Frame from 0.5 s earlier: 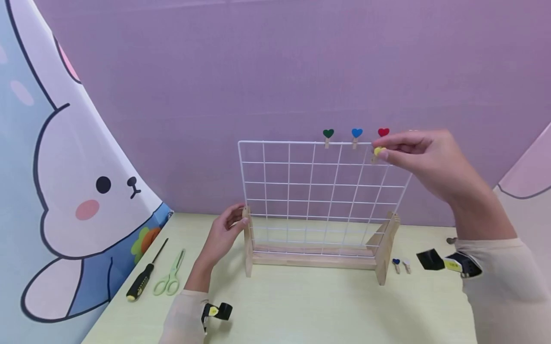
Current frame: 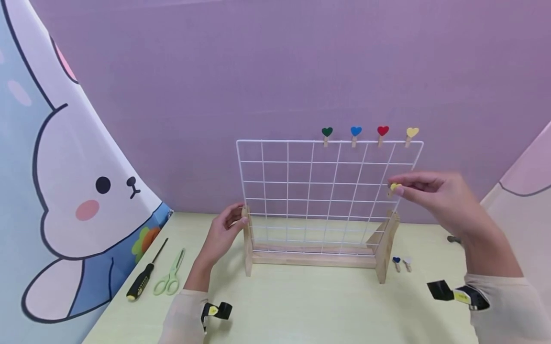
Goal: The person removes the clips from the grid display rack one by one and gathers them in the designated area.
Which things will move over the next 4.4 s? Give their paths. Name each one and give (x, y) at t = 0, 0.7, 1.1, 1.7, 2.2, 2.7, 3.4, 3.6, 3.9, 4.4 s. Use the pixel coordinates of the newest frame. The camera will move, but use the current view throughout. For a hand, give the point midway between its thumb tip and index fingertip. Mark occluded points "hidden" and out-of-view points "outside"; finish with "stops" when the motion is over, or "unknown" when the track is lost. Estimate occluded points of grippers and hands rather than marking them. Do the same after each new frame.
yellow heart wooden clip: (393, 190) (414, 233) (424, 243) (425, 256) (421, 261) stops
right hand: (393, 187) (415, 232) (424, 241) (423, 254) (420, 258) stops

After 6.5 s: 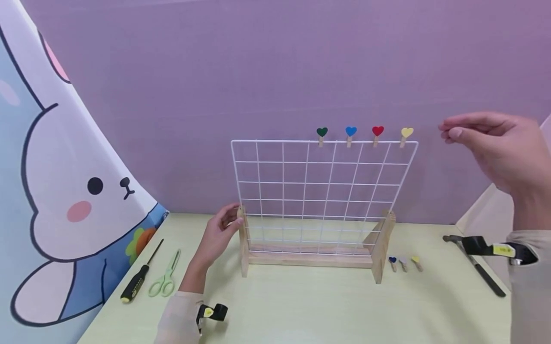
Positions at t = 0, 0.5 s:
right hand: (450, 130) (429, 114)

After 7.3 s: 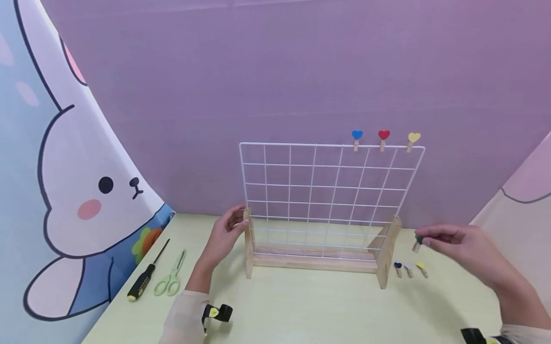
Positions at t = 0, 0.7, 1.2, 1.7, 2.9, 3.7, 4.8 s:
green heart wooden clip: (418, 243) (411, 281) (407, 287) (405, 286) stops
right hand: (421, 239) (411, 278) (406, 284) (403, 284) (399, 284) (411, 274) (454, 176)

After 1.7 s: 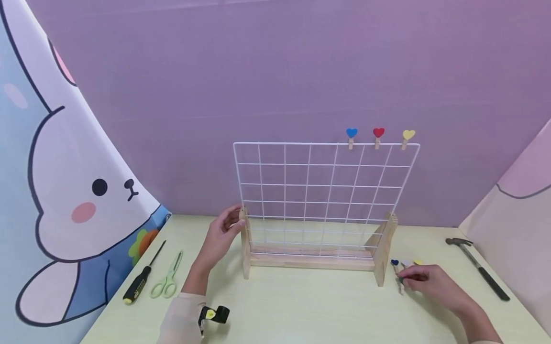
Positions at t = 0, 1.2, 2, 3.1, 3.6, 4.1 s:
right hand: (400, 281) (396, 282) (408, 271) (449, 173) (446, 136) (423, 114)

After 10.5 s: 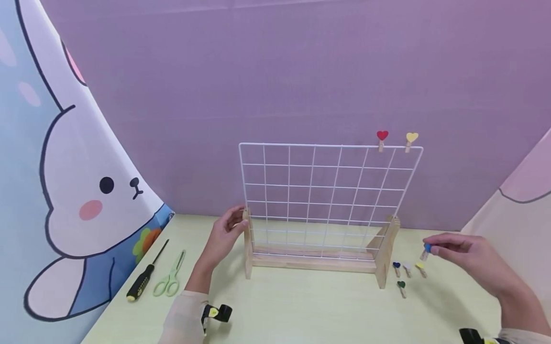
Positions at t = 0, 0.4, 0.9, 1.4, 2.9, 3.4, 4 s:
light blue heart wooden clip: (426, 251) (414, 272) (417, 285) stops
right hand: (429, 248) (415, 267) (417, 279) (417, 285) (411, 282) (413, 281) (439, 254)

